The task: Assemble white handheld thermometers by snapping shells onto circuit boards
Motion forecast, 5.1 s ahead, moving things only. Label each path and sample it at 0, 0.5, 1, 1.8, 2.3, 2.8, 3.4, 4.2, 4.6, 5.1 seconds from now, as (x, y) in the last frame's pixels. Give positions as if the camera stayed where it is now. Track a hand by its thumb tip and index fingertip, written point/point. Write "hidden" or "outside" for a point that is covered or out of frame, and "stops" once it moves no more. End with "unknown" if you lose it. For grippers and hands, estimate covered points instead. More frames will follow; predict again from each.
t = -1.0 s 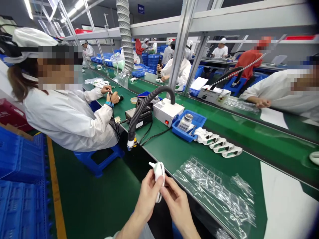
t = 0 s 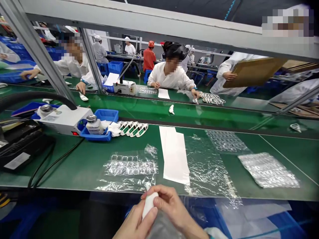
white thermometer body with green circuit board: (149, 206) (164, 148) (164, 146) (158, 168) (157, 167) (154, 152) (160, 104) stops
white thermometer front shell with buttons: (152, 204) (167, 149) (166, 146) (159, 168) (160, 169) (155, 151) (160, 103) stops
left hand: (158, 207)/(157, 198) (169, 141)/(168, 146) (166, 137)/(169, 147) (155, 151)/(166, 167) (160, 155)/(164, 168) (144, 149)/(149, 151) (152, 149)/(152, 151) (197, 153)/(198, 153) (192, 140)/(192, 138) (196, 144)/(196, 143)
right hand: (154, 199)/(147, 196) (170, 157)/(168, 157) (176, 152)/(177, 157) (162, 155)/(163, 160) (161, 157)/(163, 160) (157, 139)/(155, 141) (195, 129)/(195, 130) (221, 149)/(220, 147) (229, 151)/(225, 149) (227, 160)/(226, 162)

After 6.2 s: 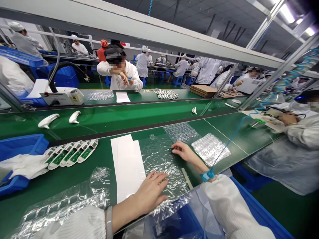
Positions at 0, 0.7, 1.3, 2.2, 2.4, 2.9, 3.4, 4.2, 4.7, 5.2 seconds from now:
right hand: (174, 149)/(173, 148) (182, 141)/(177, 141) (168, 155)/(168, 158) (185, 139)/(183, 138) (185, 140)/(182, 139) (182, 140)/(179, 140) (161, 157)/(164, 160) (188, 140)/(186, 138) (187, 138)/(189, 138) (161, 154)/(164, 154)

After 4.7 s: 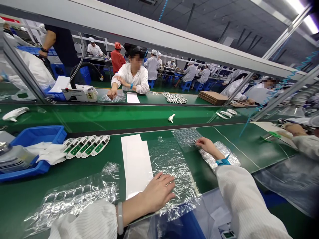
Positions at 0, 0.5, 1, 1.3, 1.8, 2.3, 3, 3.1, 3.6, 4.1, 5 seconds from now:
left hand: (176, 197)/(177, 187) (176, 197)/(177, 187) (176, 197)/(176, 187) (176, 197)/(175, 187) (176, 196)/(175, 186) (168, 207)/(167, 197) (169, 207)/(168, 195) (169, 207)/(168, 195) (170, 208)/(168, 195) (169, 220)/(167, 202) (166, 219)/(167, 202)
right hand: (195, 143)/(197, 144) (170, 156)/(172, 157) (163, 161)/(165, 161) (181, 142)/(179, 143) (184, 143)/(183, 142) (161, 161)/(162, 162) (171, 148)/(170, 149) (182, 142)/(180, 143) (189, 142)/(186, 141) (161, 155)/(163, 157) (154, 162)/(153, 164)

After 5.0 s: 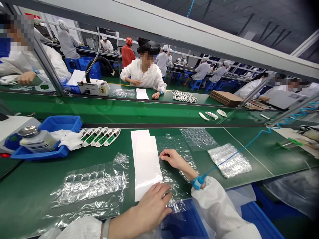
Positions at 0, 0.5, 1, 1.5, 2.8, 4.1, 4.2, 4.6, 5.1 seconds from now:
right hand: (162, 157)/(161, 159) (169, 142)/(168, 143) (189, 137)/(187, 135) (187, 144)/(186, 145) (186, 138)/(185, 139) (182, 131)/(182, 132) (181, 138)/(181, 139) (179, 151)/(180, 153) (180, 141)/(179, 141)

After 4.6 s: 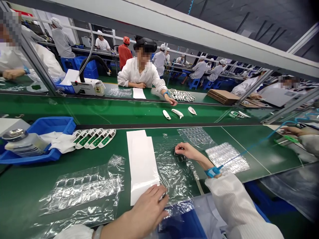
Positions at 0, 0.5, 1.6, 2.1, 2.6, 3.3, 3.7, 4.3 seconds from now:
clear plastic film sheet: (174, 173) (174, 173) (174, 173) (174, 173) (176, 175) (174, 149) (171, 147) (168, 149)
left hand: (169, 215)/(170, 199) (169, 215)/(170, 199) (168, 214)/(169, 199) (168, 214)/(169, 199) (162, 214)/(167, 211) (159, 138)/(161, 141) (157, 133)/(157, 132) (151, 137)/(153, 132)
right hand: (176, 151)/(177, 153) (177, 141)/(176, 141) (172, 148)/(170, 152) (172, 153)/(168, 155) (193, 162)/(193, 164) (191, 141)/(190, 142) (183, 136)/(182, 137) (180, 138)/(178, 138)

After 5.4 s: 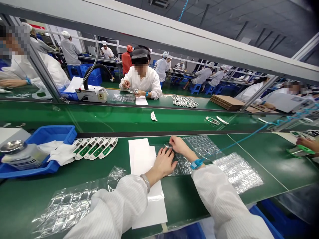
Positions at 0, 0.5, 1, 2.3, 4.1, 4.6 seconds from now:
clear plastic film sheet: (178, 161) (177, 160) (179, 160) (178, 159) (175, 159) (178, 174)
left hand: (177, 162)/(174, 154) (177, 162)/(174, 155) (177, 162)/(174, 154) (176, 159)/(175, 152) (190, 172)/(186, 168) (185, 153)/(183, 146)
right hand: (172, 142)/(171, 143) (165, 142)/(168, 140) (171, 140)/(169, 140) (215, 188)/(215, 190) (211, 184)/(206, 184) (196, 183)/(197, 187)

